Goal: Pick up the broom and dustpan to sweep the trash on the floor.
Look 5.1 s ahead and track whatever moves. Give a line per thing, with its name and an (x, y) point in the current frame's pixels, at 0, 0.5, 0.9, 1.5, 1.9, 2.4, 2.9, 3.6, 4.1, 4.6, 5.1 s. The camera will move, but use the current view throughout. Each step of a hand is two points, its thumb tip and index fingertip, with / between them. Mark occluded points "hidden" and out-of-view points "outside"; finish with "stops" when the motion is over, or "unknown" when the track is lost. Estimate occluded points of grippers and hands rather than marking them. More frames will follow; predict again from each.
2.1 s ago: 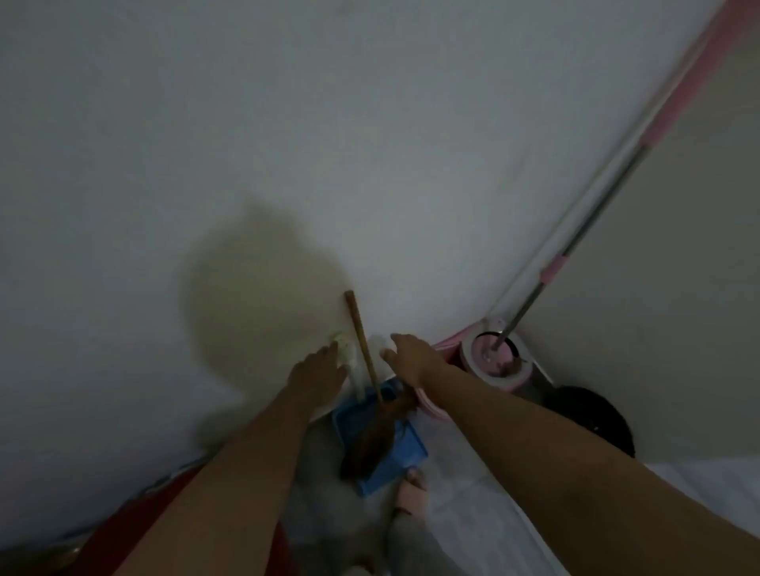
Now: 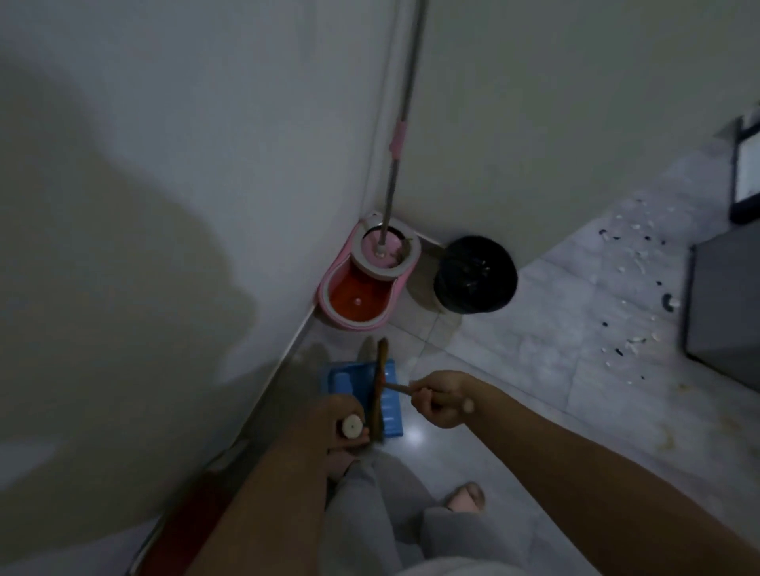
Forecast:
wooden-handled straw broom: (392, 386) (643, 416) outside outside outside outside outside (755, 311) outside outside outside
blue dustpan with white handle: hidden (541, 420) (698, 414) (759, 291) (751, 273) (749, 268) (755, 259) (740, 238) outside outside outside
right hand: (410, 388)/(412, 394) (664, 432)/(680, 443) outside outside outside outside outside outside outside outside outside

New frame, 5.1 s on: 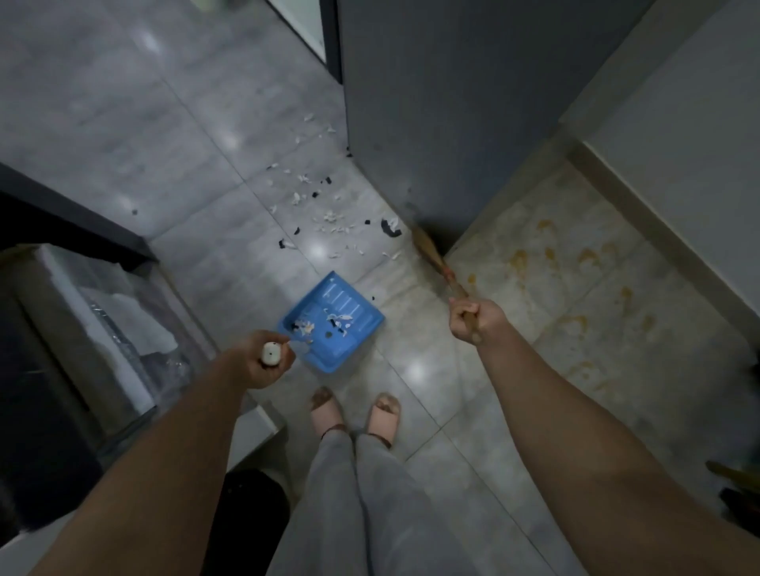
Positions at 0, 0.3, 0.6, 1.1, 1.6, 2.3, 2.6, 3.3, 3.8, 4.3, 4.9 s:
wooden-handled straw broom: (451, 280) (400, 306) (409, 310) (390, 339) (422, 274) (342, 235) (329, 219) (304, 200) (275, 199) (259, 204) (315, 145)
blue dustpan with white handle: (331, 323) (323, 318) (321, 314) (307, 337) (282, 326) (263, 254) (264, 244) (224, 258) (219, 235) (207, 245) (204, 193)
left hand: (287, 342)/(286, 348) (283, 323)/(286, 330) (283, 325)/(284, 332) (269, 358)/(270, 364) (248, 344)/(250, 351) (232, 274)/(231, 277) (235, 261)/(235, 263) (175, 289)/(189, 293) (181, 262)/(187, 264) (178, 266)/(179, 269) (161, 213)/(165, 214)
right hand: (463, 304)/(457, 293) (420, 326)/(420, 316) (456, 328)/(435, 335) (423, 360)/(415, 360) (456, 299)/(435, 295) (371, 256)/(359, 253) (380, 228)/(360, 238) (324, 217)/(318, 208) (313, 214)/(299, 221) (293, 216)/(279, 220) (320, 152)/(317, 148)

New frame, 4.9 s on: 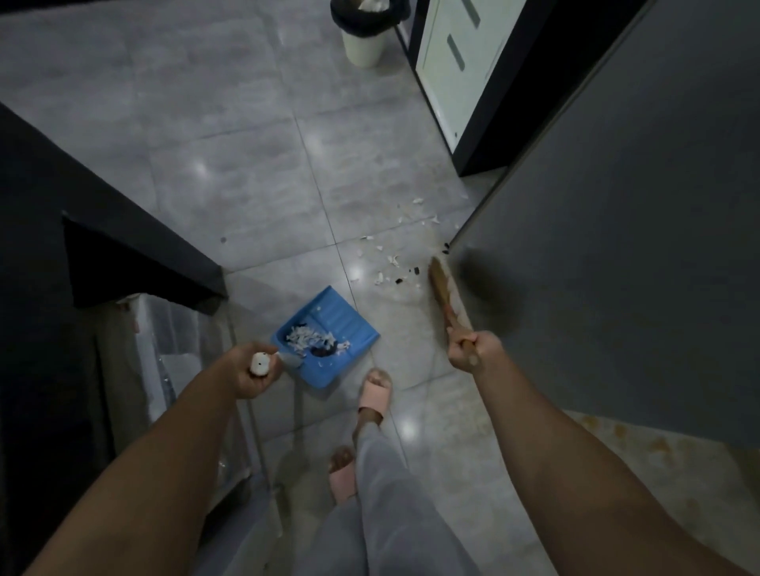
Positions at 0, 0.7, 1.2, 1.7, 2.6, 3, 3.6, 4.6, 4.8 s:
wooden-handled straw broom: (452, 317) (412, 249) (341, 231) (351, 208) (358, 187) (335, 149) (450, 62) (533, 74) (508, 94)
blue dustpan with white handle: (325, 338) (318, 270) (259, 250) (255, 237) (267, 208) (289, 163) (367, 52) (431, 30) (429, 29)
left hand: (276, 349)/(281, 358) (268, 279)/(272, 283) (202, 260)/(207, 268) (207, 252)/(212, 259) (222, 215)/(225, 222) (251, 156)/(251, 161) (337, 64)/(334, 64) (386, 25)/(385, 28) (372, 13)/(369, 21)
right hand: (458, 333)/(452, 317) (441, 274)/(431, 272) (360, 251)/(353, 245) (384, 237)/(368, 239) (369, 205)/(366, 193) (359, 171)/(356, 157) (421, 97)/(412, 87) (516, 93)/(514, 81) (496, 114)/(495, 103)

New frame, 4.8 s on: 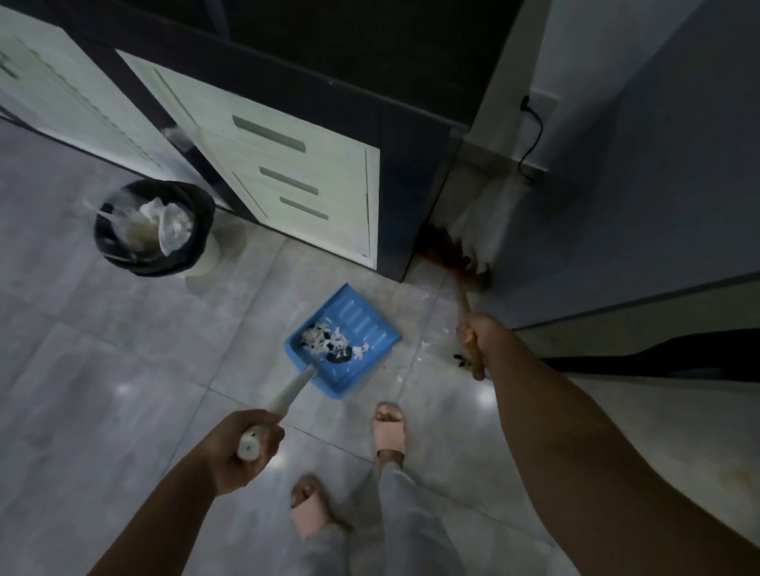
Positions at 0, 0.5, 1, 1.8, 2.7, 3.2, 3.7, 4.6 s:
wooden-handled straw broom: (462, 295) (395, 411) (398, 438) (451, 530) (441, 531) (300, 518) outside outside
blue dustpan with white handle: (341, 343) (270, 420) (228, 455) (274, 471) (245, 484) (219, 492) (303, 558) outside
left hand: (280, 422)/(280, 423) (195, 478)/(197, 472) (155, 500)/(159, 499) (209, 484)/(206, 499) (152, 511)/(147, 514) (130, 513)/(129, 523) (244, 544)/(236, 560) outside
right hand: (467, 318)/(468, 328) (407, 444)/(398, 462) (413, 497)/(401, 493) outside (447, 572)/outside outside outside outside

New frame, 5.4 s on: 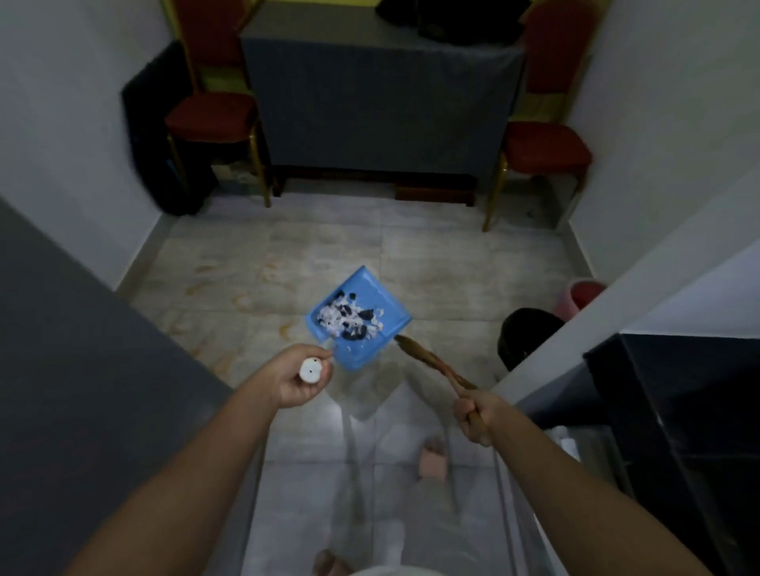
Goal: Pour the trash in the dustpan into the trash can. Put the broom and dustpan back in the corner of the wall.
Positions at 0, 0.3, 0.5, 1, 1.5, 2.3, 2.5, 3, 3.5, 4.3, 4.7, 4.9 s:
wooden-handled straw broom: (449, 375) (473, 329) (487, 310) (514, 289) (515, 291) (511, 288) (512, 287) (498, 267) (498, 219) (566, 152) (602, 137) (615, 136)
blue dustpan with white handle: (357, 319) (437, 248) (484, 226) (563, 223) (578, 254) (582, 237) (594, 241) (582, 178) (516, 153) (555, 148) (581, 139) (595, 146)
left hand: (331, 358)/(327, 361) (389, 284)/(389, 285) (421, 259)/(418, 263) (474, 251)/(475, 243) (466, 263)/(488, 247) (460, 251)/(485, 233) (466, 251)/(492, 233) (473, 217)/(482, 198) (469, 160)/(470, 161) (543, 136)/(539, 141) (581, 132)/(581, 128) (600, 139)/(599, 139)
right hand: (460, 394)/(462, 396) (480, 344)/(485, 348) (496, 325)/(501, 326) (518, 302)/(525, 300) (522, 306)/(528, 301) (517, 303)/(524, 299) (518, 300)/(525, 297) (505, 276)/(514, 271) (506, 224)/(502, 218) (582, 144)/(581, 140) (616, 130)/(612, 132) (633, 130)/(629, 140)

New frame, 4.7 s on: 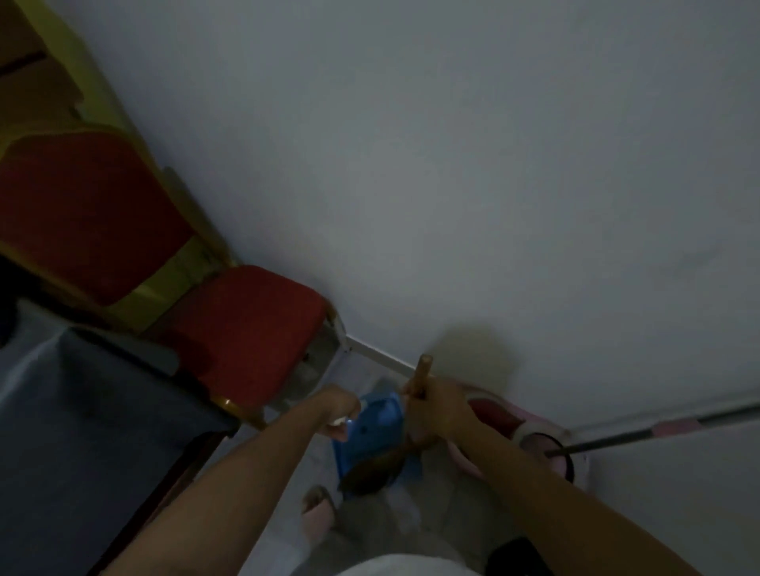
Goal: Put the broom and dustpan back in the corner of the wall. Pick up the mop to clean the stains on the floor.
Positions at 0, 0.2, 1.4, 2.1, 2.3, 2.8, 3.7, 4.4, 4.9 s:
wooden-handled straw broom: (408, 432) (412, 402) (439, 322) (433, 323) (434, 324) (432, 326) (435, 332) (435, 332) hidden
blue dustpan with white handle: (373, 439) (385, 406) (422, 337) (415, 331) (414, 333) (410, 334) (401, 328) (471, 352) hidden
pink-handled spin mop: (677, 428) (677, 428) (677, 428) (677, 428) (677, 428) (677, 428) (677, 428) (677, 428) outside
left hand: (354, 416)/(349, 418) (376, 385)/(373, 381) (440, 299)/(441, 300) (434, 294)/(440, 285) (431, 296)/(437, 285) (425, 296)/(439, 284) (435, 295)/(455, 287) (632, 358)/(651, 349) outside
right hand: (410, 398)/(407, 402) (422, 368)/(428, 379) (459, 282)/(459, 289) (449, 282)/(462, 289) (454, 283)/(466, 291) (453, 277)/(453, 289) (462, 294)/(476, 299) (720, 422)/(746, 442) outside

